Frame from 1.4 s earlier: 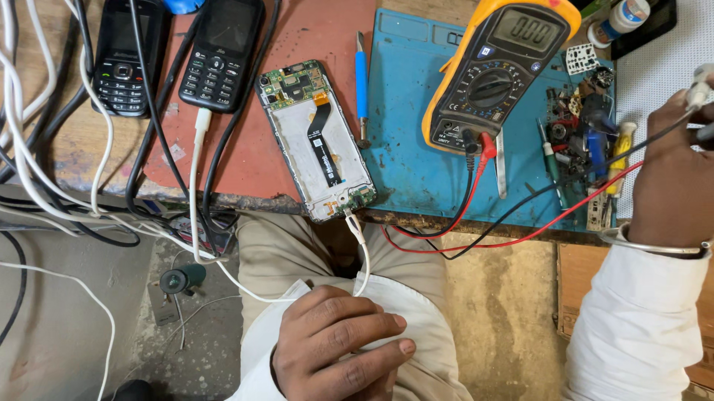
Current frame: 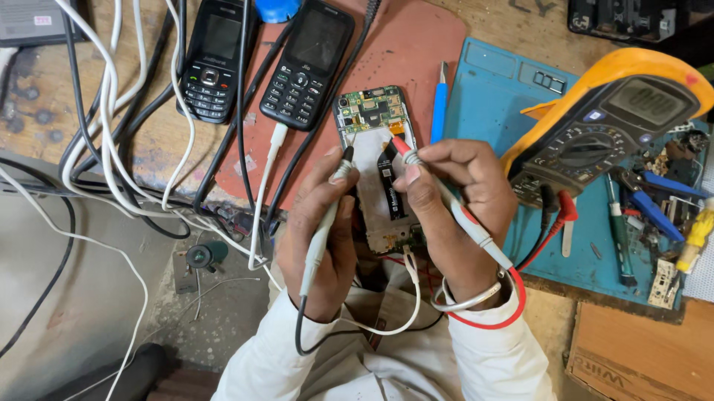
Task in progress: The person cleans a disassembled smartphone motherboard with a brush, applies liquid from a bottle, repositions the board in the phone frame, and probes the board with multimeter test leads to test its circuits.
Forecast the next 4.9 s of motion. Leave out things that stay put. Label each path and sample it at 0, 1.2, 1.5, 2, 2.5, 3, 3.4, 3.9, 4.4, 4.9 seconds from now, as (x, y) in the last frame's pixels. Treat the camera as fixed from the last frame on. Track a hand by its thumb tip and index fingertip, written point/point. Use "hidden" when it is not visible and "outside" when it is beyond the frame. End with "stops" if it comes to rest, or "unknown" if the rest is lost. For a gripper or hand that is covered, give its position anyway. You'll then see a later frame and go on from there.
red-tipped multimeter probe: (452, 203) (436, 201) (434, 200) (433, 200) (434, 199) (425, 201) (447, 191) (466, 153) stops
black-tipped multimeter probe: (324, 223) (333, 222) (334, 222) (335, 221) (335, 223) (333, 223) (307, 216) (280, 173) (285, 168) (285, 169)
left hand: (344, 204)/(336, 185) (351, 195)/(339, 180) (351, 193)/(341, 180) (353, 193)/(343, 180) (354, 193)/(341, 179) (351, 193)/(340, 183) (334, 195)/(324, 176) (328, 160)/(310, 149) (334, 155)/(320, 150) (335, 154)/(321, 152)
right hand: (409, 170)/(428, 155) (390, 176)/(406, 159) (389, 174)/(405, 160) (388, 174)/(402, 160) (389, 173)/(407, 156) (386, 179)/(397, 162) (406, 161)/(419, 142) (409, 134)/(412, 130) (406, 135)/(407, 133) (405, 137)/(406, 133)

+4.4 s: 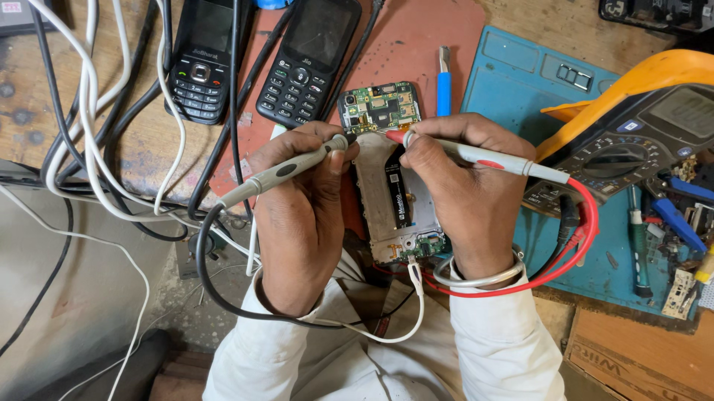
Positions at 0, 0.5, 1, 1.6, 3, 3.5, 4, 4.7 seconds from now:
red-tipped multimeter probe: (477, 157) (475, 157) (472, 157) (477, 163) (463, 172) (469, 172) (470, 246) (437, 223)
black-tipped multimeter probe: (284, 170) (284, 171) (284, 170) (313, 219) (307, 215) (309, 210) (302, 215) (307, 224)
left hand: (336, 156)/(321, 151) (338, 155)/(322, 153) (335, 156)/(318, 151) (350, 184)/(327, 172) (342, 182)/(323, 171) (344, 180)/(321, 171) (345, 189)/(317, 175) (340, 193)/(318, 180)
right hand: (415, 134)/(416, 131) (413, 136)/(414, 130) (409, 136)/(412, 131) (414, 139)/(417, 136) (398, 152)/(407, 139) (406, 144)/(414, 140) (429, 203)/(445, 170) (391, 195)/(418, 173)

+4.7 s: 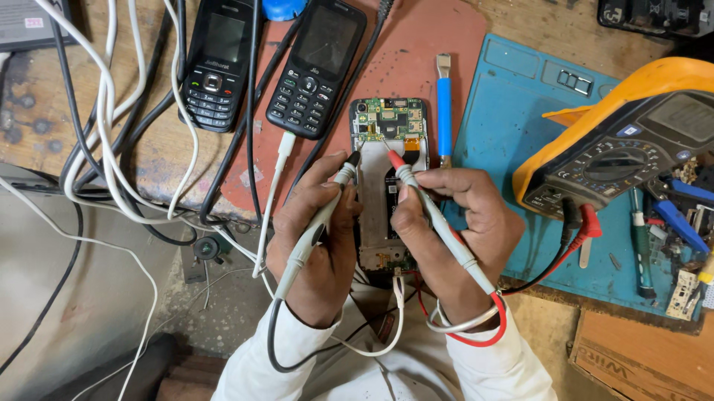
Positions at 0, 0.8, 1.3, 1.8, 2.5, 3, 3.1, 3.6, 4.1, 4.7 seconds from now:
black-tipped multimeter probe: (315, 227) (323, 226) (320, 224) (323, 222) (322, 224) (323, 244) (331, 251) (330, 287) (298, 241) (209, 216)
left hand: (347, 197)/(325, 184) (356, 193)/(331, 182) (352, 190)/(328, 182) (354, 187)/(331, 178) (354, 189)/(331, 181) (356, 209)/(331, 203) (362, 215)/(334, 212) (361, 250)/(335, 251) (311, 216)/(295, 193) (222, 214)/(205, 199)
right hand: (397, 199)/(423, 177) (394, 200)/(420, 178) (392, 201)/(415, 180) (396, 200)/(421, 182) (390, 204)/(417, 184) (416, 192)/(432, 161) (416, 191)/(430, 165) (408, 206)/(423, 179) (387, 207)/(405, 169) (403, 196)/(422, 176)

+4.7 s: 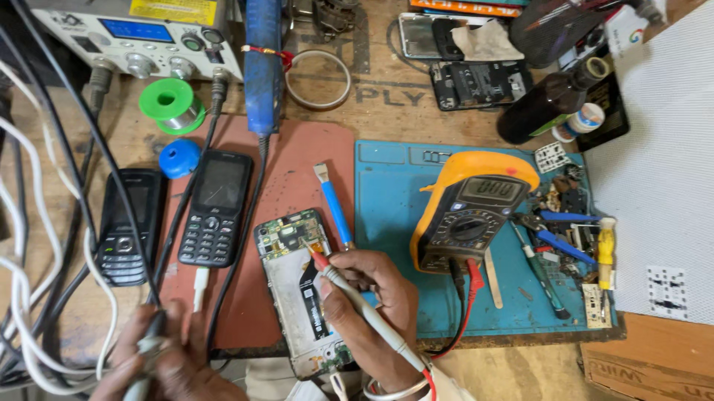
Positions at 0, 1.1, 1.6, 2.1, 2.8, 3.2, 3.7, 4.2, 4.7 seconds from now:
red-tipped multimeter probe: (367, 312) (359, 319) (350, 313) (363, 313) (363, 312) (362, 313) (361, 312) stops
black-tipped multimeter probe: (146, 356) (178, 355) (194, 353) (248, 370) (261, 369) (261, 367) (260, 365) (258, 366) (244, 370)
left hand: (159, 351)/(142, 340) (200, 326)/(190, 299) (232, 312)/(214, 304) (274, 308)/(256, 301) (283, 301)/(269, 293) (282, 301)/(268, 294) stops
right hand: (322, 287)/(338, 262) (316, 295)/(328, 267) (311, 300)/(322, 261) (311, 301)/(324, 267) (306, 302)/(324, 265) (306, 303)/(323, 264) (309, 304)/(323, 264) (307, 304)/(319, 265) (305, 308)/(319, 267)

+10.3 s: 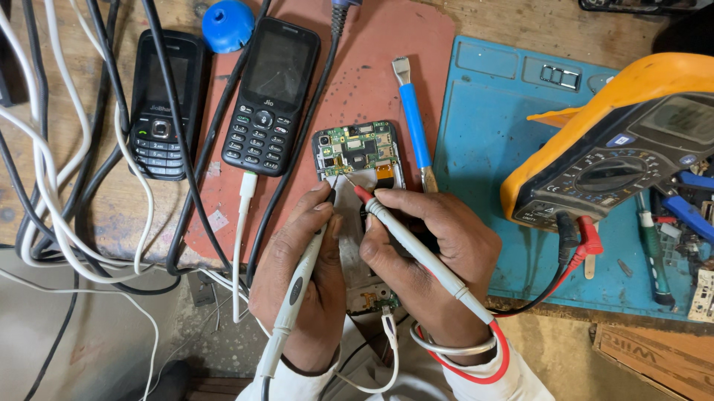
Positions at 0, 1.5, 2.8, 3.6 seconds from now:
red-tipped multimeter probe: (423, 254) (391, 260) (439, 260) (433, 261)
black-tipped multimeter probe: (297, 284) (295, 283) (339, 279) (335, 275)
blue-handled metal tool: (415, 125) (421, 108) (417, 113) (417, 113)
left hand: (335, 219)/(318, 208) (329, 219)/(315, 207) (359, 239)/(355, 197) (356, 241)/(357, 197)
right hand: (369, 227)/(388, 190) (366, 225)/(379, 169) (385, 231)/(413, 194) (383, 230)/(407, 193)

